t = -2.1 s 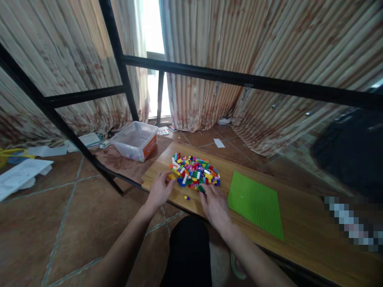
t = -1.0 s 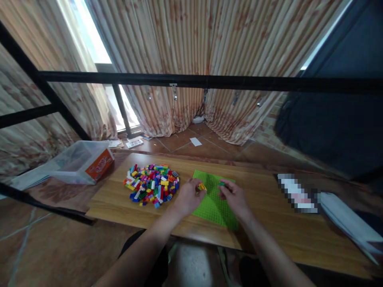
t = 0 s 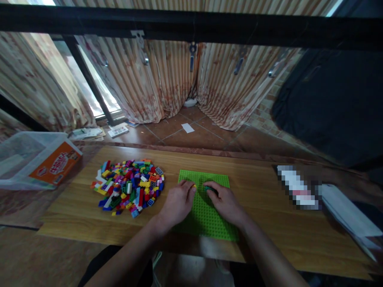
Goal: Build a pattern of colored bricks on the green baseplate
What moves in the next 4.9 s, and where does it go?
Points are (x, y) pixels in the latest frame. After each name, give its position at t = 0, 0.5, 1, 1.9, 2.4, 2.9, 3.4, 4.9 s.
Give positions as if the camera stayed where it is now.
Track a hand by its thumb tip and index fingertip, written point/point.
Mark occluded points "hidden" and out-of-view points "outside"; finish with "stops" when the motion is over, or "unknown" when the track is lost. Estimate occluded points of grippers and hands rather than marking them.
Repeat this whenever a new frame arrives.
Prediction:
dark green brick: (206, 188) (213, 182) (214, 185) hidden hidden hidden hidden hidden
left hand: (195, 188)/(197, 189) (190, 181)/(193, 178) (193, 188)/(199, 186) (183, 186)/(190, 176) (183, 184)/(190, 178) (185, 185)/(194, 181) (192, 186)/(193, 188) (191, 185)/(194, 182)
right hand: (208, 191)/(201, 186) (212, 184)/(210, 179) (212, 189)/(209, 183) (200, 186)/(198, 185) (200, 185)/(199, 182) (198, 187)/(196, 184) (198, 186)/(196, 184) (199, 185)/(197, 179)

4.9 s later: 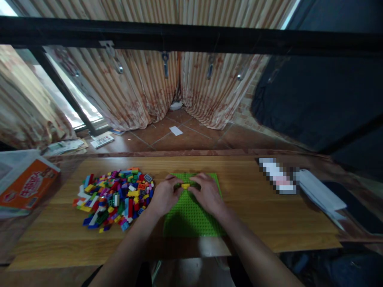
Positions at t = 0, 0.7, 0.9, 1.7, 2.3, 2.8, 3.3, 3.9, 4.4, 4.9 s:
dark green brick: hidden (208, 181) (205, 183) (204, 184) stops
left hand: (181, 188)/(185, 184) (186, 189)/(188, 186) (186, 190)/(189, 186) (182, 186)/(183, 185) (168, 177)/(172, 174) (101, 174)/(107, 168) (69, 199)/(79, 191) (74, 206)/(77, 197) (67, 207)/(72, 194) (78, 207)/(83, 204)
right hand: (189, 187)/(187, 181) (205, 182)/(203, 179) (204, 184)/(200, 180) (200, 186)/(201, 182) stops

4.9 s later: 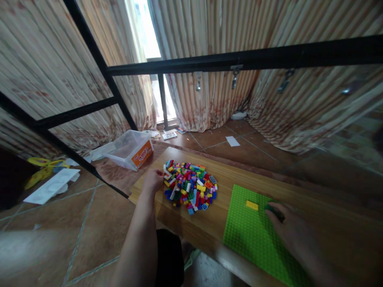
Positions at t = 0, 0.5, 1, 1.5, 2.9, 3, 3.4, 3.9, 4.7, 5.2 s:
dark green brick: (272, 210) (277, 211) (284, 216) stops
small orange brick: hidden hidden (247, 193) (257, 204) (250, 202) (255, 201) (264, 205) stops
tiny pink brick: hidden hidden (244, 194) hidden (222, 181) stops
left hand: (164, 178)/(165, 177) (194, 170)/(191, 168) (248, 194)/(250, 191) (261, 198)/(259, 205) (257, 202)/(253, 199) (255, 200)/(253, 199) (248, 200)/(254, 200) (253, 214)/(265, 207) (256, 214)/(259, 207) (250, 215)/(260, 204)
right hand: (270, 210)/(269, 206) (275, 213)/(269, 207) (278, 211)/(274, 203) (262, 206)/(255, 204) (252, 206)/(246, 201) (260, 206)/(253, 201) (268, 208)/(263, 204) (265, 209)/(260, 205) (267, 209)/(260, 204) (278, 223)/(280, 212)

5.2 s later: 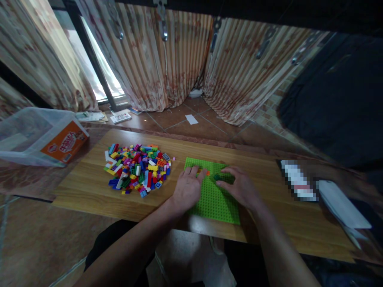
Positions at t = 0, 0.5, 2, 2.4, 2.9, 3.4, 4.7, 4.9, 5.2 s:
dark green brick: (220, 177) (214, 173) (216, 174) (212, 173) (212, 173) (212, 173) hidden hidden hidden
narrow yellow brick: hidden hidden hidden hidden hidden hidden (192, 177) (184, 176) (170, 174)
left hand: (197, 182)/(205, 170) (198, 180)/(203, 168) (201, 183)/(211, 173) (197, 176)/(206, 163) (191, 170)/(198, 159) (151, 168)/(159, 161) (190, 177)/(193, 178) (175, 171)/(178, 176) (163, 160)/(169, 154)
right hand: (217, 181)/(219, 173) (216, 175)/(214, 173) (215, 174)/(212, 172) (215, 175)/(213, 169) (214, 171)/(212, 167) (209, 173)/(205, 172) (202, 182)/(197, 172) (203, 179)/(198, 173) (204, 178)/(198, 176)

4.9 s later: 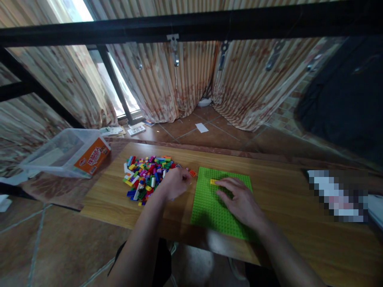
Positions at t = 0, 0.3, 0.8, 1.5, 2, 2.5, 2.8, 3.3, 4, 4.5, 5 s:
gray brick: hidden (179, 167) (184, 165) (218, 190) (218, 190) (218, 186) (212, 187) stops
narrow yellow brick: (198, 188) (185, 185) stops
left hand: (190, 182)/(192, 187) (177, 171)/(182, 164) (187, 167)/(189, 161) (219, 181)/(220, 181) (224, 185)/(223, 184) (204, 181)/(207, 177) (207, 185)/(210, 178) (207, 187)/(209, 177) (210, 186)/(209, 177) (210, 186)/(209, 180) (210, 186)/(209, 185)
right hand: (219, 191)/(213, 185) (220, 190)/(213, 188) (224, 185)/(218, 184) (220, 195)/(214, 183) (218, 196)/(216, 187) (219, 191)/(217, 182) (214, 192)/(212, 181) stops

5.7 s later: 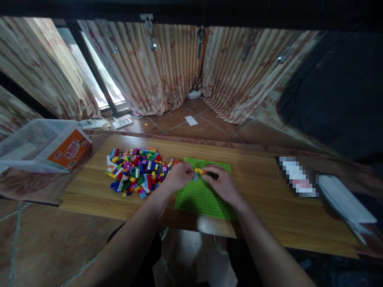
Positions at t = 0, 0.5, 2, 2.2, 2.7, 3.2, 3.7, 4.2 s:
left hand: (192, 175)/(195, 177) (197, 177)/(194, 172) (170, 173)/(170, 171) (172, 177)/(170, 171) (174, 165)/(177, 160) (177, 165)/(179, 165) (169, 162)/(172, 162) (163, 168)/(169, 168)
right hand: (204, 175)/(201, 172) (210, 170)/(206, 170) (196, 175)/(197, 172) (196, 175)/(196, 173) (209, 169)/(207, 167) (212, 168)/(208, 167) (171, 182)/(165, 176) (168, 181)/(167, 178)

